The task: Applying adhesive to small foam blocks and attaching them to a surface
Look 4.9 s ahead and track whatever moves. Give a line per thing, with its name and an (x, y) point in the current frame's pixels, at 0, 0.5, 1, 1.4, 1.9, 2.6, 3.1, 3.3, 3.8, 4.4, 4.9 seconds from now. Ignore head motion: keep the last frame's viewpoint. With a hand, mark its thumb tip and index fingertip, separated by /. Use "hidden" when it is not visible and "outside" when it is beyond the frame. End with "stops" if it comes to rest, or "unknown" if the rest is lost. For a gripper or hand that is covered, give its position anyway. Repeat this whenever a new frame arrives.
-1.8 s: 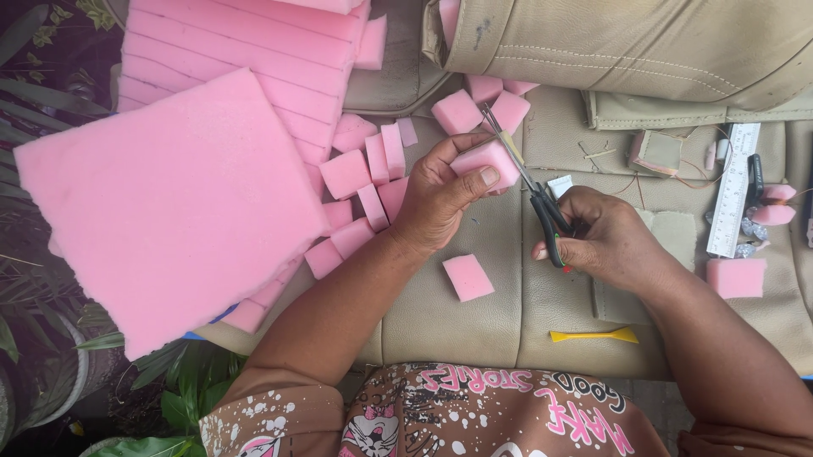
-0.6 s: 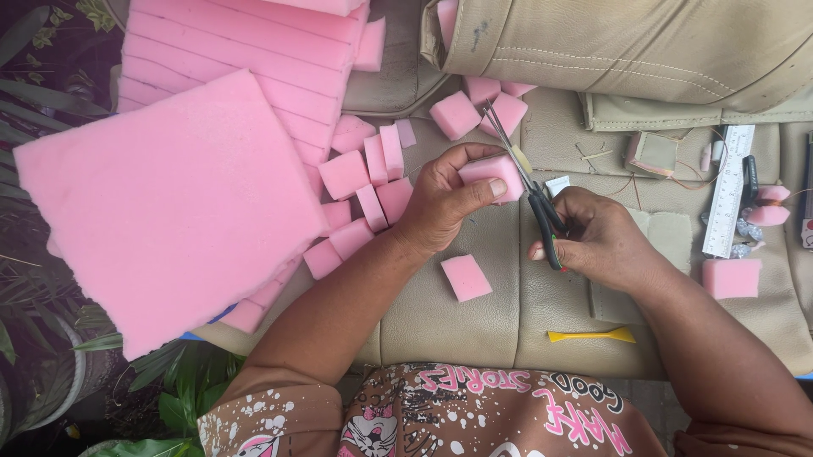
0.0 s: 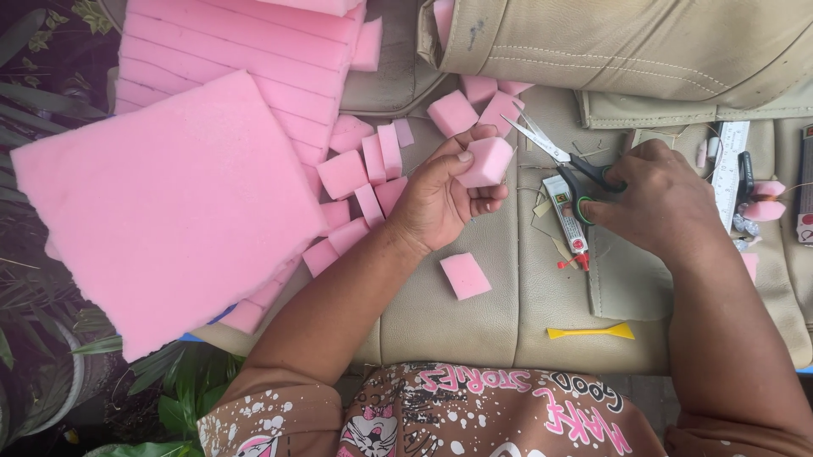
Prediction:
black scissors with green-lined handles: (563, 159) (583, 143) (580, 149) (580, 149) (580, 149) (580, 149) (580, 149) (580, 149) (580, 149) (625, 146) (636, 144)
pink foam block with leather backing: (485, 163) (503, 184) (519, 212) (543, 203) (533, 209) (502, 177) (503, 197) (500, 242) stops
small tan leather patch: hidden hidden hidden hidden hidden hidden (551, 219) (560, 214) (495, 180) (476, 152) (465, 141)
left hand: (471, 158)/(490, 134) (494, 167)/(505, 160) (517, 181)/(519, 181) (538, 220)/(533, 196) (523, 197)/(524, 190) (497, 181)/(500, 160) (490, 208)/(505, 185) (518, 224)/(525, 181) (499, 185)/(493, 172) (482, 161)/(475, 144) (470, 150)/(455, 132)
right hand: (585, 209)/(608, 187) (606, 188)/(617, 186) (519, 223)/(526, 198) (552, 213)/(547, 199) (537, 229)/(530, 203) (604, 189)/(607, 171) (563, 209)/(561, 206) (572, 201)/(581, 214) (638, 176)/(648, 178) (654, 189)/(677, 173) (621, 215)/(638, 179)

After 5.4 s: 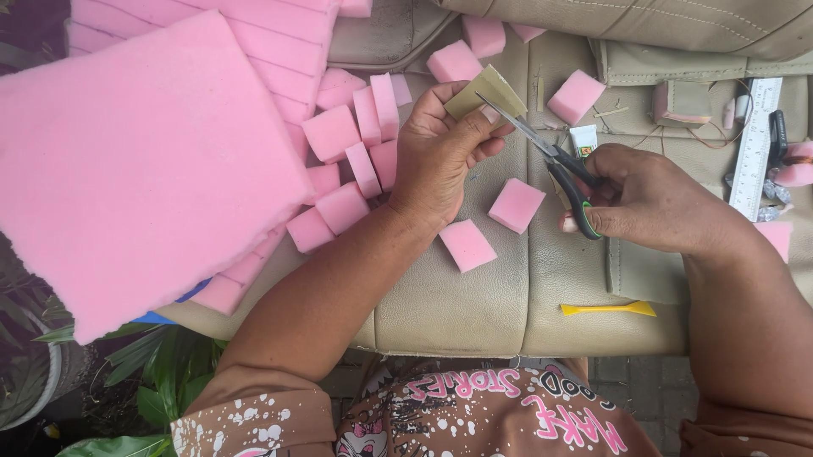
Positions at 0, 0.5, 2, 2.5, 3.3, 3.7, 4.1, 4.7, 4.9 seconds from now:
black scissors with green-lined handles: (553, 155) (548, 159) (542, 154) (603, 122) (622, 109) stops
pink foam block with leather backing: (517, 206) (517, 206) (517, 206) (517, 206) (517, 206) (531, 174) (540, 163) (546, 209) (546, 209)
small tan leather patch: (485, 98) (479, 103) (493, 133) (488, 143) (604, 145) (656, 118) (616, 130) stops
glue tube with red nozzle: (586, 149) (586, 149) (586, 149) (586, 149) (586, 149) (586, 149) (626, 151) (643, 124) (635, 128)
left hand: (490, 110)/(475, 88) (497, 114)/(479, 90) (505, 120)/(508, 125) (500, 129)/(510, 114) (555, 238)/(549, 132) (509, 205)/(536, 129) (511, 194)/(549, 134) (515, 183)/(537, 136) (526, 171)/(541, 126)
right hand: (571, 224)/(605, 204) (556, 227)/(565, 216) (548, 222)/(565, 217) (633, 175)/(658, 135) (591, 164)/(592, 153) (646, 129)/(692, 114) (615, 172)/(613, 127) (619, 143)/(643, 143) (613, 156)/(624, 153)

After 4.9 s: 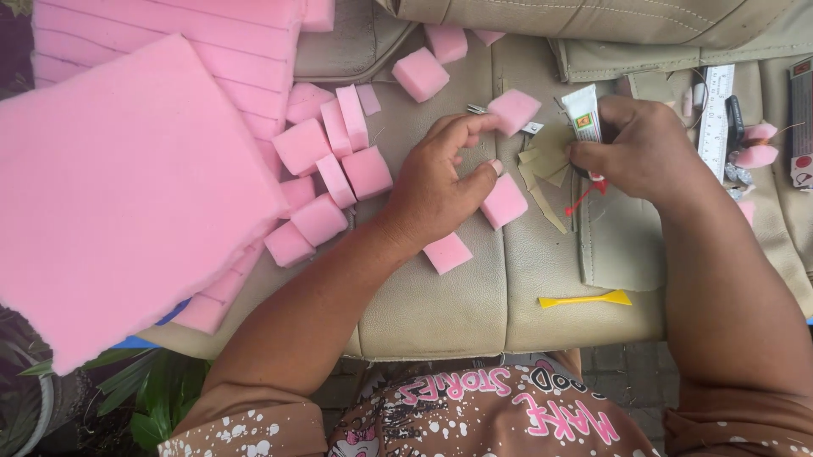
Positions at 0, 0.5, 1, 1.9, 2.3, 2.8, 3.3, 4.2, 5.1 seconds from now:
small tan leather patch: (553, 147) (504, 164) (501, 119) (522, 118) (518, 112) (516, 104) (520, 103) (523, 100) (508, 108)
glue tube with red nozzle: (586, 126) (615, 122) outside (664, 120) (597, 84) (576, 79) (559, 89) (567, 91) (598, 64)
left hand: (492, 172)/(502, 128) (499, 167)/(509, 150) (481, 135)/(495, 126) (500, 140)/(503, 110) (501, 143)/(506, 111) (499, 144)/(508, 107) (504, 140)/(513, 108) (507, 139)/(517, 105) (512, 142)/(509, 107)
right hand: (578, 151)/(588, 147) (604, 153)/(627, 121) (602, 107)/(611, 81) (565, 141)/(602, 125) (545, 144)/(572, 135) (545, 144)/(582, 139) (529, 154)/(560, 155) (534, 151)/(561, 156) (547, 139)/(580, 142)

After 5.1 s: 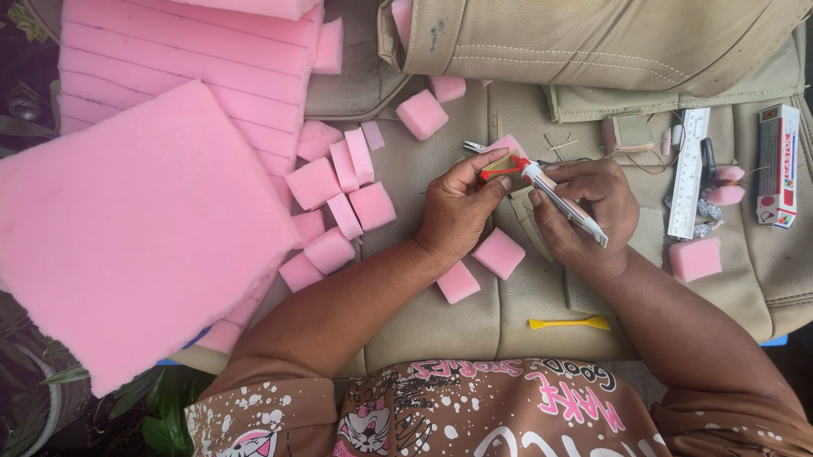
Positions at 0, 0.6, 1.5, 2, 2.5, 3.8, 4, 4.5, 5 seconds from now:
small tan leather patch: (500, 169) (507, 174) (503, 160) (499, 141) (503, 147) (499, 157) stops
glue tube with red nozzle: (563, 202) (567, 200) (596, 191) (551, 213) (551, 214) (574, 205) (578, 206) (546, 223) (546, 220)
left hand: (506, 181)/(503, 149) (504, 182)/(502, 151) (493, 173)/(497, 146) (488, 161)/(486, 128) (490, 163)/(491, 130) (481, 171)/(488, 140) (486, 168)/(490, 141) (492, 157)/(484, 151) (497, 155)/(488, 151)
right hand: (535, 189)/(564, 194) (543, 182)/(571, 189) (566, 180)/(601, 176) (529, 203)/(555, 209) (526, 202)/(551, 208) (547, 195)/(573, 199) (548, 194)/(576, 200) (520, 212)/(540, 216) (523, 206)/(543, 212)

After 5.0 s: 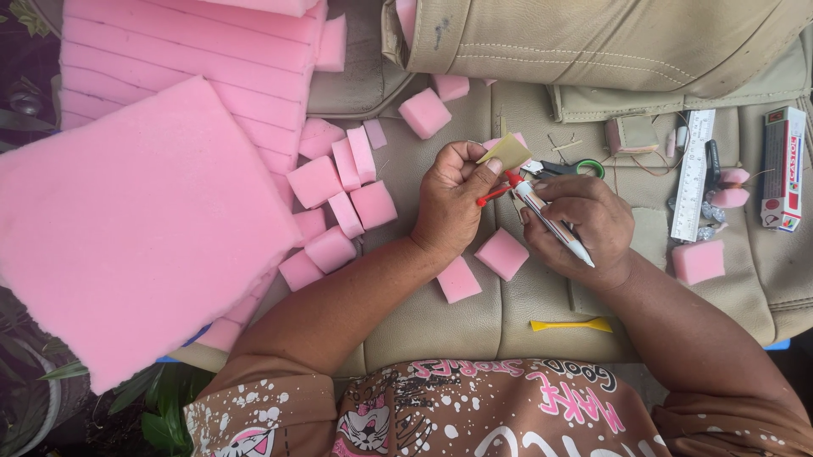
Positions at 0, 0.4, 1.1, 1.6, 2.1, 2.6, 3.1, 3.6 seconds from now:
pink foam block with leather backing: (502, 254) (502, 254) (502, 254) (502, 254) (502, 254) (502, 254) (518, 190) (518, 179)
small tan leather patch: (506, 152) (506, 152) (507, 155) (501, 153) (518, 157) (563, 175) (580, 152) (539, 172)
glue tube with red nozzle: (551, 221) (555, 218) (563, 217) (639, 155) (603, 159) stops
left hand: (502, 154)/(492, 150) (501, 155)/(493, 151) (499, 159)/(489, 154) (490, 158)/(482, 153) (501, 161)/(496, 159) (542, 220)/(535, 152) (520, 216)/(529, 167) (522, 207)/(528, 148)
right hand: (527, 207)/(547, 212) (528, 205)/(550, 211) (534, 202)/(558, 209) (596, 155)/(635, 130) (618, 133)/(659, 94) (582, 165)/(585, 166) (601, 153)/(612, 150) (550, 183)/(555, 192)

